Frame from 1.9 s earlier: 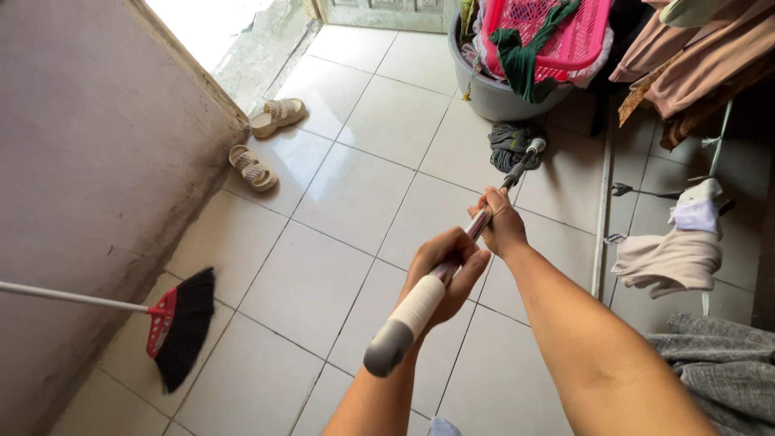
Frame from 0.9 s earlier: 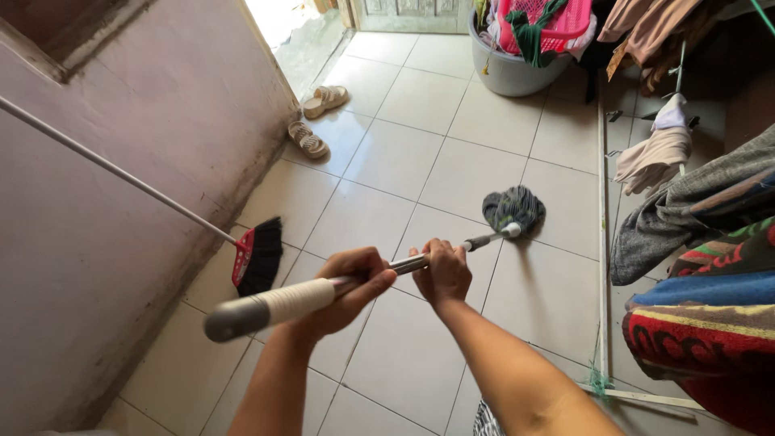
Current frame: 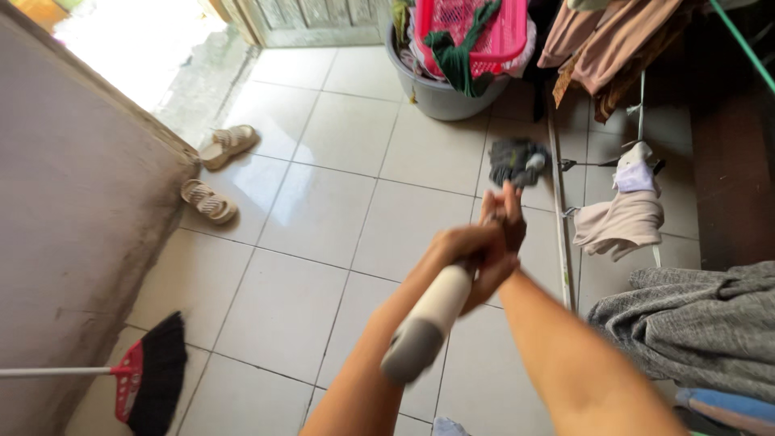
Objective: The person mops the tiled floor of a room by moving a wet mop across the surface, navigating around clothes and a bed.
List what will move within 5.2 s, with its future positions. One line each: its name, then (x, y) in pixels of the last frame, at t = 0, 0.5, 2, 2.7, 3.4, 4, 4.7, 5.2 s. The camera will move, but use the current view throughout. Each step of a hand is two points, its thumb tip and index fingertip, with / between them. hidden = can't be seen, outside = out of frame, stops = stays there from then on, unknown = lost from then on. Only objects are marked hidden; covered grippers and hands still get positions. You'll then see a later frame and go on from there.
string mop with metal handle: (490, 226) (473, 224) outside (379, 372) outside outside (463, 358) outside
left hand: (513, 251)/(485, 253) (479, 269)/(453, 274) outside outside outside outside (394, 430)/outside outside
right hand: (486, 193)/(499, 188) (470, 224)/(475, 212) outside (392, 347)/(386, 322) outside outside (456, 316)/(472, 320) outside

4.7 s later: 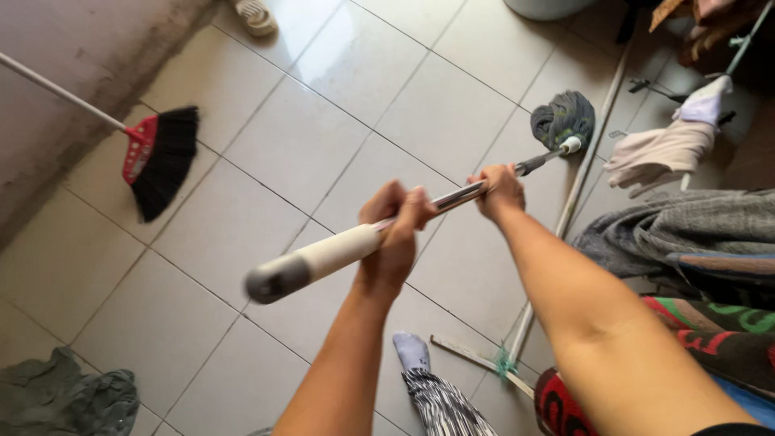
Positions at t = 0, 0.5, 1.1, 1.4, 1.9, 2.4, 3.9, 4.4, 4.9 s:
string mop with metal handle: (472, 191) (205, 324) outside (98, 434) (377, 220) (386, 257) (323, 332) (424, 260) outside
left hand: (417, 189)/(409, 215) outside outside outside (262, 251)/(257, 278) (270, 307)/(268, 337) outside (327, 306)/(325, 330) outside
right hand: (466, 179)/(478, 187) (231, 278)/(241, 278) outside (138, 394)/(147, 385) (387, 209)/(392, 207) (398, 242)/(401, 236) (335, 292)/(345, 298) (425, 233)/(435, 236) outside

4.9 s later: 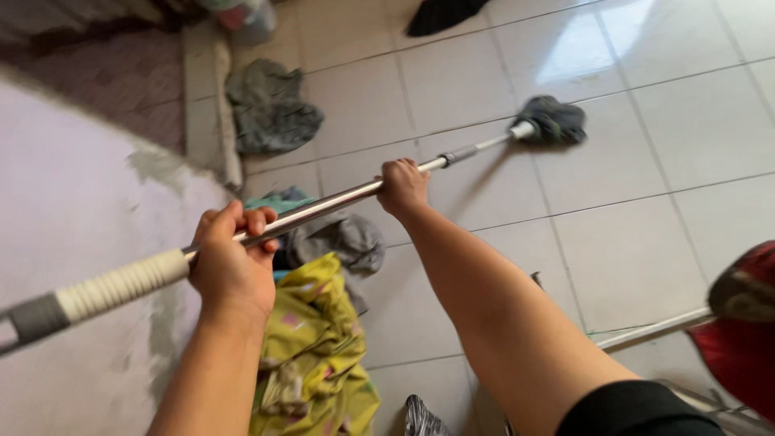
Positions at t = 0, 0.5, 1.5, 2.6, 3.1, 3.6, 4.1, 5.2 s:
string mop with metal handle: (373, 189) (276, 246) (656, 229) (296, 311) (380, 390) outside outside outside
left hand: (240, 202)/(237, 218) (100, 322)/(94, 345) (615, 192)/(603, 207) (187, 420)/outside outside outside unknown
right hand: (382, 182)/(387, 181) (288, 239)/(287, 230) (648, 223)/(653, 236) (312, 280)/(315, 264) (373, 327)/(375, 312) outside outside (537, 361)/(521, 340)

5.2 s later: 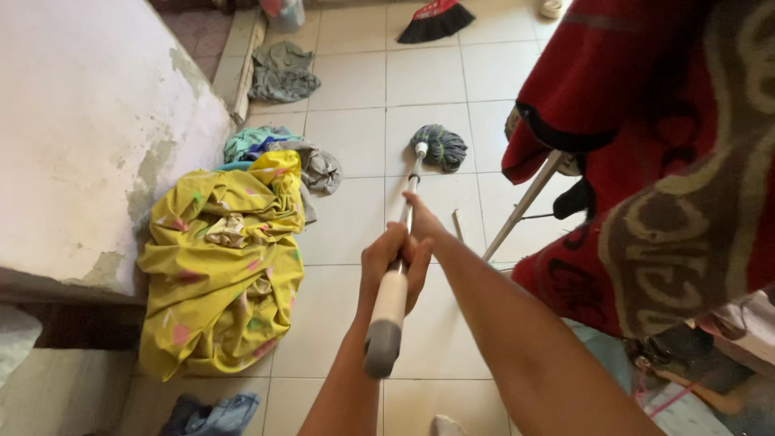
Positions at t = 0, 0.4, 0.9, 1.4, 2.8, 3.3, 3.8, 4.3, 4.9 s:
string mop with metal handle: (408, 216) (348, 336) outside outside outside outside outside outside outside
left hand: (433, 241)/(405, 258) (327, 432)/outside outside outside outside outside unknown
right hand: (404, 194)/(401, 192) (339, 320)/(350, 289) outside outside (340, 408)/(338, 394) outside outside outside (418, 389)/(431, 379)

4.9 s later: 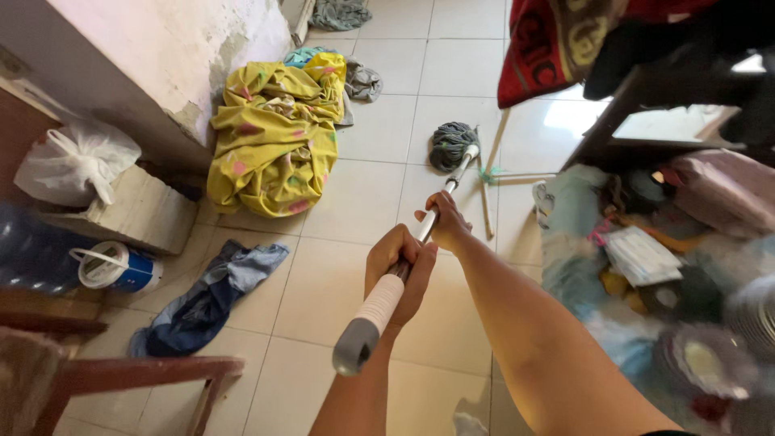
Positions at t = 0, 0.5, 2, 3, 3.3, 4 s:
string mop with metal handle: (430, 222) outside outside outside outside outside
left hand: (431, 246)/(407, 262) outside outside outside outside outside
right hand: (420, 216)/(431, 211) (382, 386)/(396, 376) (393, 423)/(404, 417) outside (355, 390)/(355, 372) outside

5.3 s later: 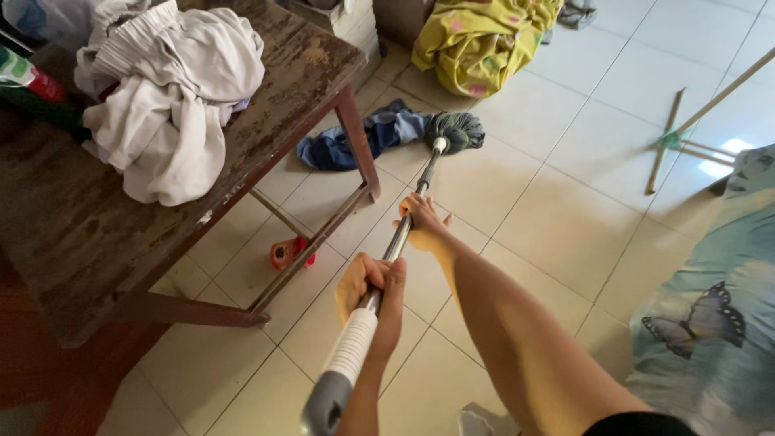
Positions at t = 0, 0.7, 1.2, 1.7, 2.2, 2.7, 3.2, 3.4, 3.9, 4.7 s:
string mop with metal handle: (403, 226) outside outside (547, 258) (496, 336) outside outside outside outside (538, 335)
left hand: (399, 260)/(377, 288) outside outside (546, 294)/(511, 305) (479, 419)/(433, 424) outside outside outside outside (522, 340)/(524, 364)
right hand: (395, 226)/(404, 219) (362, 406)/(375, 412) (440, 365)/(446, 385) (531, 258)/(538, 245) (490, 300)/(502, 299) outside/(451, 426) outside outside (390, 433)/(390, 435) (527, 324)/(537, 327)

